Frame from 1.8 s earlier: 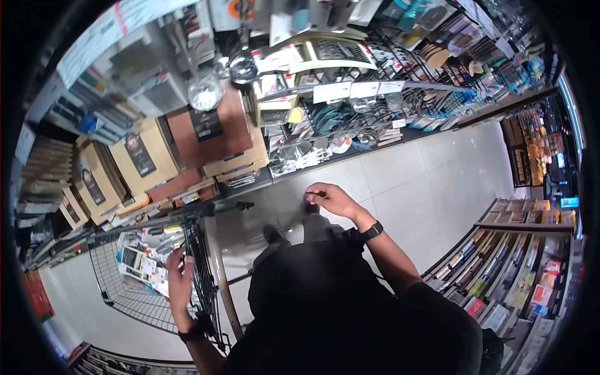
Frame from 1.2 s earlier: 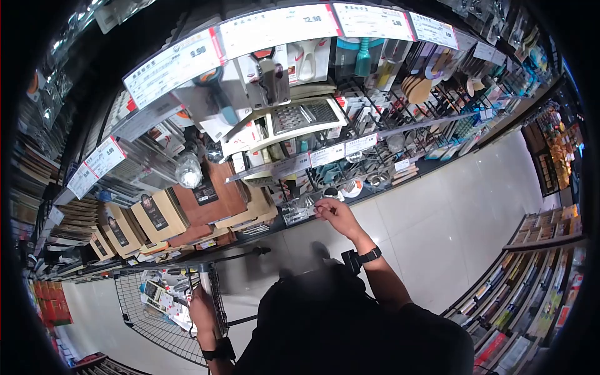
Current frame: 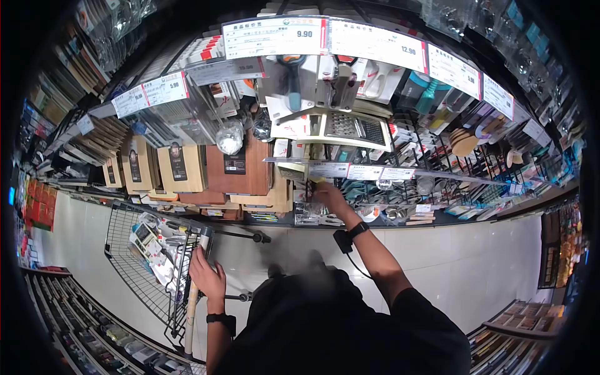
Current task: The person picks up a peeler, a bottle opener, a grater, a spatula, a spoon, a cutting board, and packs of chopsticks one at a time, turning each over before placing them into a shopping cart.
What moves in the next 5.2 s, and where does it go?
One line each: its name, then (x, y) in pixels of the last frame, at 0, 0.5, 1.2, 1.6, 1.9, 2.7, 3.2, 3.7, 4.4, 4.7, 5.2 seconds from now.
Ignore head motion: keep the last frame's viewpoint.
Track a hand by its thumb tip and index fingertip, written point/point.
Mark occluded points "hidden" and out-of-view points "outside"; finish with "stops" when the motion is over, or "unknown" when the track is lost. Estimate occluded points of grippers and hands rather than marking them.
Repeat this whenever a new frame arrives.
wire shopping cart: (157, 264) (158, 256) (158, 249) (159, 249) (158, 252) (162, 257) stops
yellow spatula with white card: hidden hidden hidden hidden hidden (326, 210) (315, 231) (328, 225) (380, 249) (401, 255) (392, 248)
yellow spatula with white card: hidden hidden hidden hidden hidden (330, 211) (319, 230) (333, 225) (384, 254) (404, 258) (395, 250)
left hand: (215, 265)/(200, 248) (212, 258)/(198, 245) (209, 255)/(196, 243) (210, 255)/(196, 242) (210, 255)/(197, 243) (215, 255)/(200, 244) (247, 256)/(241, 242) (281, 279)/(288, 267) (294, 250)/(296, 257) (317, 274)/(316, 273) (320, 288)/(322, 283)
right hand: (311, 196)/(310, 192) (328, 156)/(328, 151) (313, 166)/(317, 162) (319, 171)/(323, 165) (322, 171)/(325, 164) (321, 218)/(315, 217) (312, 245)/(311, 249) (310, 234)/(306, 230) (364, 242)/(359, 259) (400, 239)/(391, 268) (406, 232)/(395, 260)

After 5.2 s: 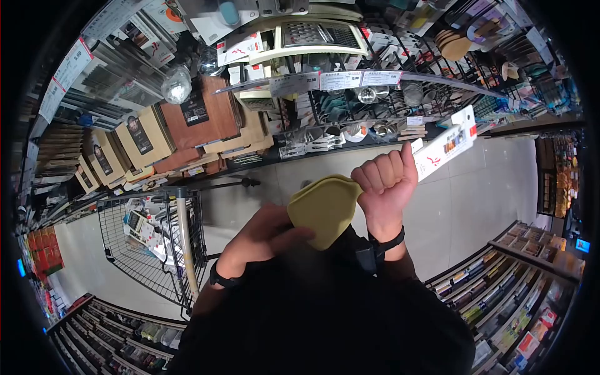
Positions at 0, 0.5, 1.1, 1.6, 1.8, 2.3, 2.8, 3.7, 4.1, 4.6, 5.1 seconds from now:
yellow spatula with white card: (394, 167) (372, 142) (301, 136) (273, 126) (290, 140) (294, 150) (293, 151) (290, 154) (292, 155) (275, 163) (249, 144)
yellow spatula with white card: (397, 169) (377, 145) (333, 136) (355, 153) (304, 219) (264, 190) (242, 189) (226, 186) (235, 171) (294, 140) (352, 135)
left hand: (310, 234)/(313, 224) (293, 195)/(278, 159) (298, 196)/(302, 194) (270, 194)/(274, 188) (276, 204)/(270, 197) (276, 205)/(269, 205) (274, 203)/(275, 198) (272, 212)/(262, 200) (276, 219)/(267, 210) (263, 212)/(258, 214) (262, 188)/(270, 171)
right hand: (407, 144)/(399, 182) (352, 137)/(351, 156) (313, 163)/(293, 161) (350, 177)/(345, 176) (333, 214)/(325, 202) (305, 214)/(301, 201) (293, 217)/(300, 215) (288, 212)/(310, 213) (290, 203)/(307, 206) (320, 208)/(330, 200) (339, 181)/(330, 165)

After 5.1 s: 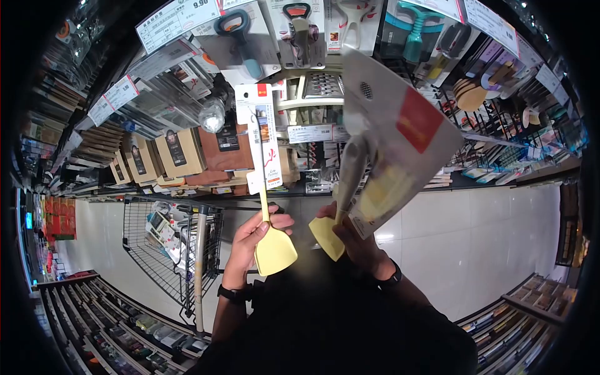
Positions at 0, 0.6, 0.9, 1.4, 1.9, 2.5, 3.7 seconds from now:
yellow spatula with white card: (262, 183) (325, 184) (327, 186) (327, 195) (275, 189) (228, 202) (166, 226)
yellow spatula with white card: (349, 187) (337, 176) (332, 177) (335, 186) (277, 186) (230, 199) (166, 225)
left hand: (267, 222)/(278, 208) (322, 219)/(331, 205) (322, 209)/(339, 205) (323, 225)/(328, 213) (282, 212)/(299, 208) (254, 217)/(259, 212) (171, 231)/(172, 230)
right hand: (332, 227)/(326, 212) (330, 220)/(329, 206) (328, 218)/(333, 206) (327, 235)/(325, 209) (317, 242)/(309, 232) (311, 245)/(292, 233) (238, 258)/(240, 251)

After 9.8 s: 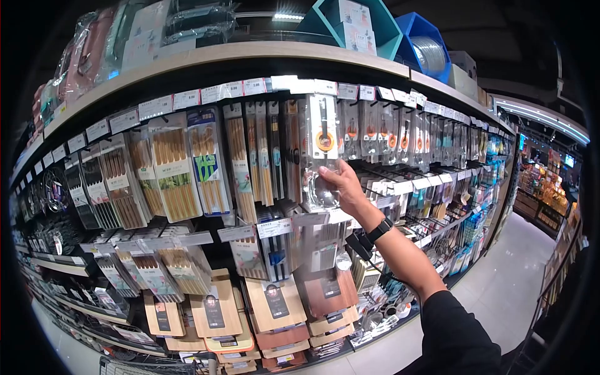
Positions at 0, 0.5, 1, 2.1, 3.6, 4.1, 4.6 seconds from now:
large steel ladle in white and orange packet: hidden (288, 291) (267, 356) outside (299, 364) (295, 354) (298, 369)

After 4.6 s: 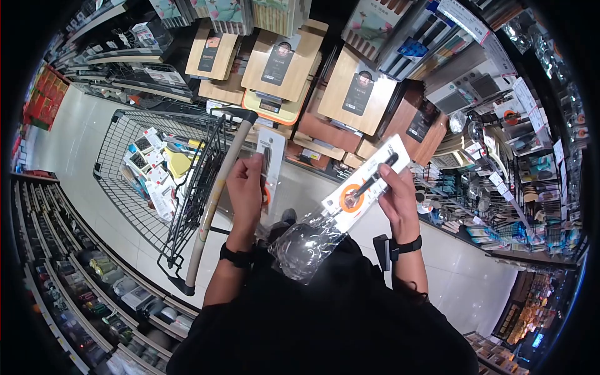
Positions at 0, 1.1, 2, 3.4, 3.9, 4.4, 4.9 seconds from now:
large steel ladle in white and orange packet: (345, 203) (318, 183) (145, 163) (180, 178) (185, 175) (184, 179) hidden
left hand: (256, 157)/(261, 168) (301, 225)/(298, 210) (137, 187)/(137, 183) (168, 189)/(169, 191) (173, 178)/(174, 183) (176, 185)/(176, 193) (158, 193)/(160, 195)
right hand: (383, 166)/(379, 152) (335, 149)/(337, 133) (357, 184)/(351, 180) (387, 228)/(382, 228) (387, 230)/(383, 231) (387, 238)/(382, 239) (384, 234)/(378, 236)

